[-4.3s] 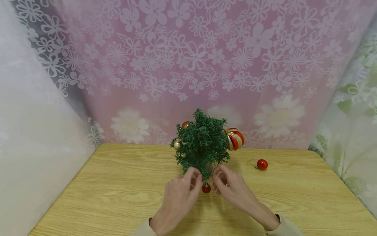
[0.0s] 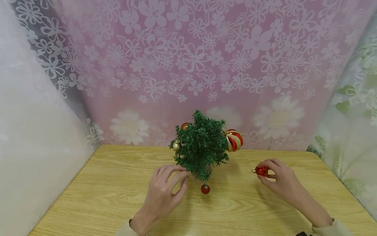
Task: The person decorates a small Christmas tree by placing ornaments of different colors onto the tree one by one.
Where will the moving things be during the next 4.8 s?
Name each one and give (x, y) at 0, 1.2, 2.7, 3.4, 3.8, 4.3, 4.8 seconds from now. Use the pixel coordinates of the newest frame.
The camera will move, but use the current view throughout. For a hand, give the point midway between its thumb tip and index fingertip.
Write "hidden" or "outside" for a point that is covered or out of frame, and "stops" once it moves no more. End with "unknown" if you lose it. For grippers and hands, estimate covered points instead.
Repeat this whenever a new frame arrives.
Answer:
shiny bright red bauble: (262, 171) (244, 179) (233, 197) (234, 200) (222, 202) (215, 200) (217, 196)
left hand: (192, 176) (212, 187) (211, 186) (216, 191) (215, 191) (213, 187) (213, 186)
right hand: (261, 174) (245, 185) (229, 199) (223, 197) (224, 194) (223, 191) (224, 190)

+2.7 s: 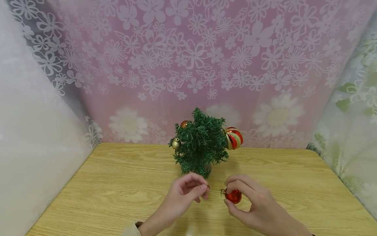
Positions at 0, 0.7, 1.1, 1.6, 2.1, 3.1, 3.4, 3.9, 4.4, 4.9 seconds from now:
shiny bright red bauble: (233, 195) (234, 199) (222, 201) (215, 199) (217, 194) (211, 170) (207, 158) (207, 150) (204, 156) (200, 152)
left hand: (211, 185) (215, 190) (215, 189) (212, 185) (212, 185) (207, 157) (203, 142) (203, 130) (204, 135) (190, 140)
right hand: (229, 198) (223, 196) (224, 193) (223, 189) (224, 189) (219, 161) (216, 145) (213, 135) (210, 143) (217, 145)

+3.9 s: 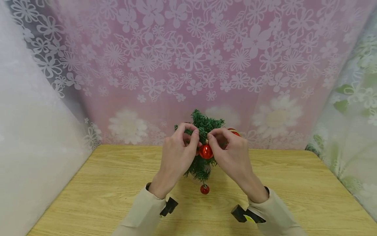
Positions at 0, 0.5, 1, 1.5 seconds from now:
left hand: (202, 131) (203, 137) (189, 142) (186, 137)
right hand: (212, 136) (209, 145) (217, 146) (217, 155)

